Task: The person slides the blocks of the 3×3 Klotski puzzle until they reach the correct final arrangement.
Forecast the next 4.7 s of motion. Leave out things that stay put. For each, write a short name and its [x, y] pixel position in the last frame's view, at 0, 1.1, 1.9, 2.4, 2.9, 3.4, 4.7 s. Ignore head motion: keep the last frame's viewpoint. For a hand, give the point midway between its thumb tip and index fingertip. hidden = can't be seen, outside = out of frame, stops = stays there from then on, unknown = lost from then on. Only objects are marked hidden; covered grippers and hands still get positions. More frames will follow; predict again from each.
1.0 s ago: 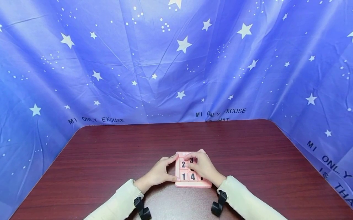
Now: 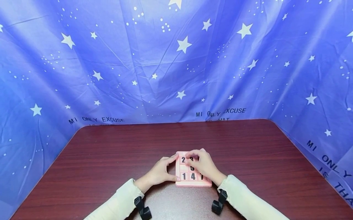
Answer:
pink number 1 tile: [184, 177] [184, 174] [184, 168] stops
pink number 4 tile: [193, 177] [193, 177] [193, 177] [193, 177] [193, 177] [193, 176] [184, 176]
right hand: [188, 161] [187, 176] [187, 168] [197, 176] [199, 177] [200, 178] [191, 177]

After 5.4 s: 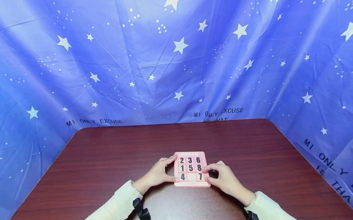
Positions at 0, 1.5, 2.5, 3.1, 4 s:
pink number 7 tile: [200, 177] [191, 177] stops
pink number 8 tile: [199, 168] [199, 168] [199, 168] [199, 168] [200, 176]
right hand: [207, 177] [202, 174] [207, 168] [204, 169] [204, 176]

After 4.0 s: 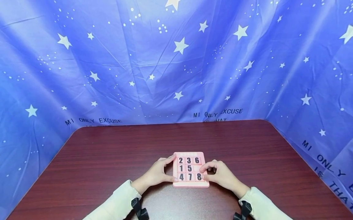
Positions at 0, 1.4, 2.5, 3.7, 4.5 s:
pink number 6 tile: [197, 160] [197, 161] [198, 168] stops
right hand: [203, 176] [202, 161] [203, 168] [193, 160] [193, 160]

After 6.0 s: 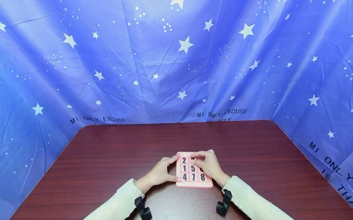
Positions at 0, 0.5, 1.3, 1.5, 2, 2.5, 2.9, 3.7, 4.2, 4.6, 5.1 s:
pink number 2 tile: [184, 160] [184, 160] [184, 160] [184, 160] [184, 160] [184, 161] [184, 160] [189, 161] [192, 161] stops
pink number 3 tile: [193, 160] [198, 160] [201, 161] hidden hidden hidden hidden [201, 161] stops
right hand: [194, 160] [199, 160] [202, 160] [199, 158] [189, 159] [188, 160] [188, 160] [192, 161] [196, 161] [195, 161] [190, 169]

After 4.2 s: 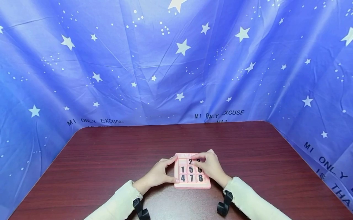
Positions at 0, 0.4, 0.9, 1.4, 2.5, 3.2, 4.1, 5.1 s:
pink number 1 tile: [183, 170] [183, 170] [182, 170] [182, 167] [182, 162] stops
right hand: [194, 162] [193, 162] [188, 169] [188, 167] [188, 161] [189, 175] [188, 178] [187, 172]

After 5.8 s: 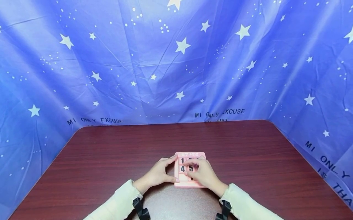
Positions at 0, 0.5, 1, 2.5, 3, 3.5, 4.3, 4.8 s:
pink number 7 tile: [192, 178] [192, 178] [192, 177] [190, 177] [187, 177] [185, 178] stops
right hand: [187, 170] [190, 170] [197, 175] [198, 179] [195, 179] [193, 180] [191, 180] [195, 177]

